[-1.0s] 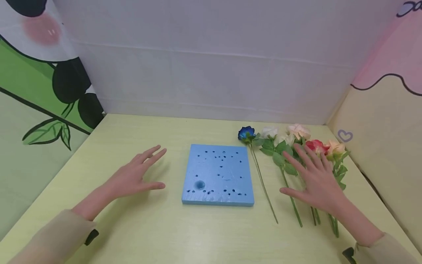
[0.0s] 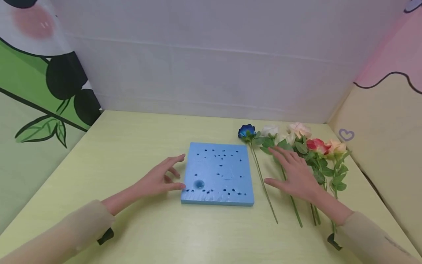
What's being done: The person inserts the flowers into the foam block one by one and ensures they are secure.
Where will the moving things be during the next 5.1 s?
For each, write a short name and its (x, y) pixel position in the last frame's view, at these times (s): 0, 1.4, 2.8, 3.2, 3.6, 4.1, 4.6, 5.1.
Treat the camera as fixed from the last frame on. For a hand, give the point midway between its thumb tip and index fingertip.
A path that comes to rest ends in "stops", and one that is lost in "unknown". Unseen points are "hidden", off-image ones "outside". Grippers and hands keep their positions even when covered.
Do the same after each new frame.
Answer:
blue rose: (256, 159) (256, 159) (254, 147) (252, 126) (249, 105) (239, 96) (231, 92) (218, 87)
left hand: (179, 170) (180, 178) stops
right hand: (260, 163) (251, 164) (250, 155) (247, 140) (241, 124) (231, 117) (221, 113) (208, 110)

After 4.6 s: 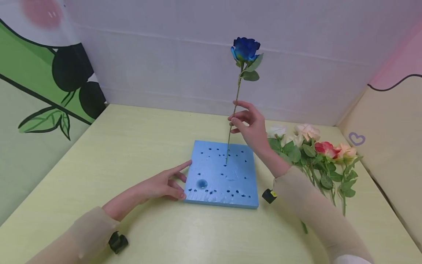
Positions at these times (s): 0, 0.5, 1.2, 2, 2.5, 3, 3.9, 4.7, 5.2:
blue rose: (238, 89) (225, 84) (218, 82) (218, 87) (217, 89) (217, 90) (215, 93) (210, 100) (212, 100)
right hand: (227, 111) (213, 107) (207, 106) (207, 110) (207, 112) (206, 112) (204, 117) (201, 123) (202, 123)

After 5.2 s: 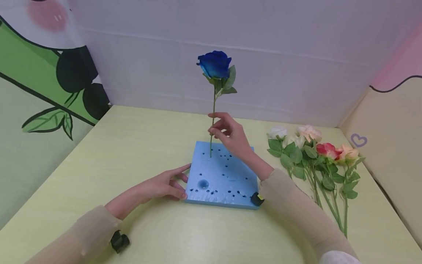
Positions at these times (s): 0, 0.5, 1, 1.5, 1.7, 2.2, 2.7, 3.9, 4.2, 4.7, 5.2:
right hand: (204, 123) (204, 124) (205, 126) (212, 124) (221, 125) (247, 130) (267, 143) (287, 176) (286, 180) (283, 183) (283, 185)

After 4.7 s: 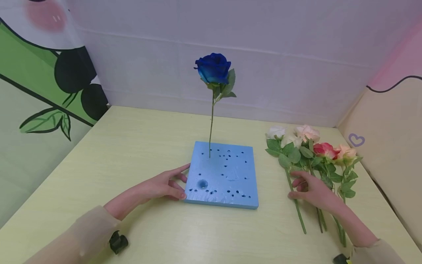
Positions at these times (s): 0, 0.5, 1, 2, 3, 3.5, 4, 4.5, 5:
white rose: (286, 166) (284, 167) (281, 165) (273, 135) (252, 91) (248, 86) (234, 86) (231, 88) (229, 94)
right hand: (281, 183) (281, 184) (279, 183) (268, 158) (237, 130) (227, 125) (220, 127) (216, 128) (215, 134)

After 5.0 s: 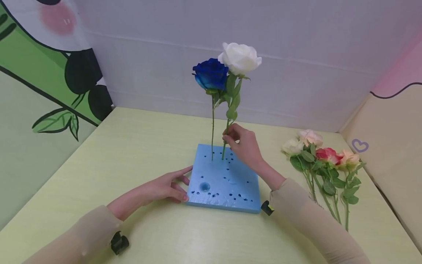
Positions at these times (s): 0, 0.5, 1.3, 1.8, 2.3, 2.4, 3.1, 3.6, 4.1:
right hand: (218, 136) (218, 137) (217, 137) (217, 138) (216, 138) (216, 138) (222, 135) (244, 134) (272, 143)

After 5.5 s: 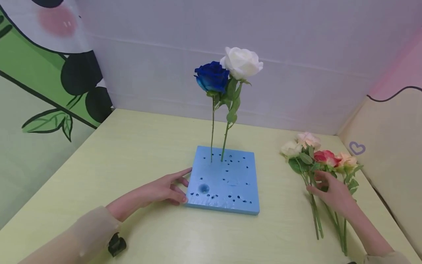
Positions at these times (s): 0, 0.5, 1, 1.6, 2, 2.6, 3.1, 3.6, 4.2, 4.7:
peach rosebud: (311, 178) (311, 178) (309, 178) (308, 171) (304, 154) (287, 130) (270, 117) (260, 107) (250, 104) (246, 105)
right hand: (303, 179) (299, 184) (298, 183) (299, 176) (295, 164) (274, 144) (257, 137) (246, 131) (236, 128) (232, 128)

